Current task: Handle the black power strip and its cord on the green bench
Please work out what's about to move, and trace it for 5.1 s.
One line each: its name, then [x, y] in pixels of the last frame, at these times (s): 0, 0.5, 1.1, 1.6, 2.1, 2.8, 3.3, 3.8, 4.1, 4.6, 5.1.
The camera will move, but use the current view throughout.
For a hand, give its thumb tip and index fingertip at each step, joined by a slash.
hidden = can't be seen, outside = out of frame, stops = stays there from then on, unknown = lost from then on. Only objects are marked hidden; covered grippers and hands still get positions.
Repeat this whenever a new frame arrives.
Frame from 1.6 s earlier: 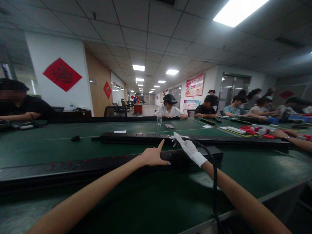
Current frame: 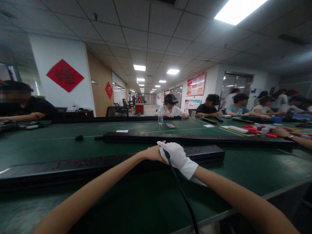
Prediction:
left hand: [167, 164]/[167, 144] [164, 165]/[164, 145] [161, 168]/[161, 153] [160, 168]/[162, 153] [161, 168]/[161, 153] [161, 168]/[162, 152] [162, 168]/[161, 153] [163, 167]/[161, 153] [164, 165]/[158, 150] [162, 161]/[156, 148] [161, 161]/[155, 148]
right hand: [162, 150]/[159, 141] [166, 151]/[165, 143] [166, 153]/[162, 146] [165, 154]/[162, 148] [165, 153]/[162, 150] [163, 152]/[162, 150] [163, 152]/[162, 150] [163, 152]/[165, 150] stops

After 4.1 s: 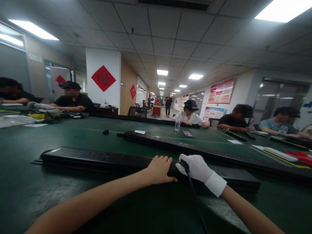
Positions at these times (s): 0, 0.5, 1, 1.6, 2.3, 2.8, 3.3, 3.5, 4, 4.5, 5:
black plug with cord: [183, 165] [184, 167] [184, 167] [198, 150] [179, 159] [176, 162] [176, 165] stops
left hand: [178, 180]/[173, 161] [177, 175]/[171, 158] [176, 175]/[170, 158] [172, 175]/[167, 159] [179, 176]/[167, 162] stops
right hand: [179, 164]/[183, 163] [180, 162]/[183, 164] [178, 164]/[182, 163] [193, 149]/[187, 151] [175, 156]/[173, 155] [174, 159]/[172, 156] [172, 160]/[176, 162] stops

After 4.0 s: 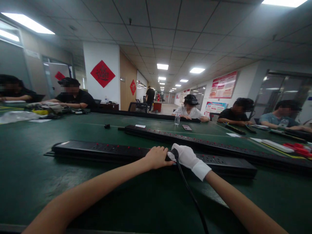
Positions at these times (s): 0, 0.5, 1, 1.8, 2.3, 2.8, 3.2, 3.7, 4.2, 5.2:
left hand: [175, 163]/[167, 153] [175, 163]/[167, 153] [175, 163]/[168, 153] [175, 163]/[167, 153] [175, 163]/[167, 153] [175, 163]/[167, 153] [175, 163]/[167, 153] [175, 163]/[167, 153] [175, 163]/[168, 152] [170, 170]/[166, 153]

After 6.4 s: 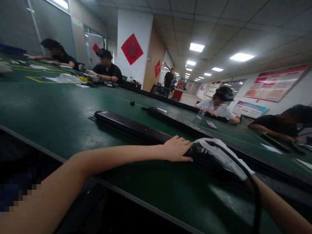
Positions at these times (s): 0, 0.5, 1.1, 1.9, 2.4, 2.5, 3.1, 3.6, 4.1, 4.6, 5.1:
black plug with cord: [201, 146] [196, 151] [201, 151] [203, 156] stops
left hand: [194, 159]/[193, 145] [192, 160]/[191, 144] [178, 149]/[171, 138] [187, 160]/[191, 146] stops
right hand: [203, 142]/[199, 143] [195, 146]/[193, 139] [195, 149]/[196, 148] [198, 152]/[199, 153] stops

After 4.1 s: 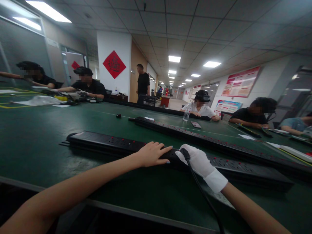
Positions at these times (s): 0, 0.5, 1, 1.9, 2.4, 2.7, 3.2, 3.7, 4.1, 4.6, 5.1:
black plug with cord: [184, 154] [184, 154] [184, 154] [184, 154] [185, 155] [192, 150] [171, 148] [168, 150] [169, 151] stops
left hand: [169, 162]/[172, 147] [169, 162]/[172, 147] [169, 162]/[172, 147] [169, 162]/[173, 147] [169, 162]/[173, 147] [169, 162]/[172, 147] [169, 161]/[166, 145] [169, 161]/[165, 147] [169, 161]/[167, 144] stops
right hand: [180, 152]/[182, 152] [180, 152]/[182, 152] [180, 152]/[182, 152] [180, 152]/[182, 152] [180, 150]/[182, 151] [186, 143]/[186, 140] [170, 142]/[169, 143] [166, 148]/[167, 140] [169, 153]/[170, 143] [170, 153]/[170, 144] [171, 154]/[171, 145]

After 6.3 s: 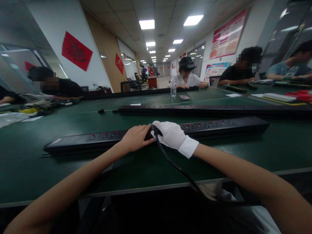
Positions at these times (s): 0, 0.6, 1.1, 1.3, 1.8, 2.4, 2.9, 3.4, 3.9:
black plug with cord: [155, 131] [154, 130] [154, 130] [154, 130] [154, 130] [157, 131] [172, 134] [175, 130] [176, 129]
left hand: [154, 139]/[152, 125] [154, 139]/[152, 125] [154, 139]/[152, 125] [154, 139]/[152, 125] [154, 139]/[152, 125] [154, 140]/[152, 125] [166, 147]/[165, 131] [170, 142]/[168, 127] [162, 140]/[160, 125]
right hand: [155, 133]/[155, 125] [153, 131]/[153, 124] [153, 131]/[154, 124] [153, 131]/[154, 124] [151, 130]/[154, 126] [151, 130]/[156, 126] [166, 132]/[170, 129] [170, 128]/[174, 126] [169, 128]/[174, 126]

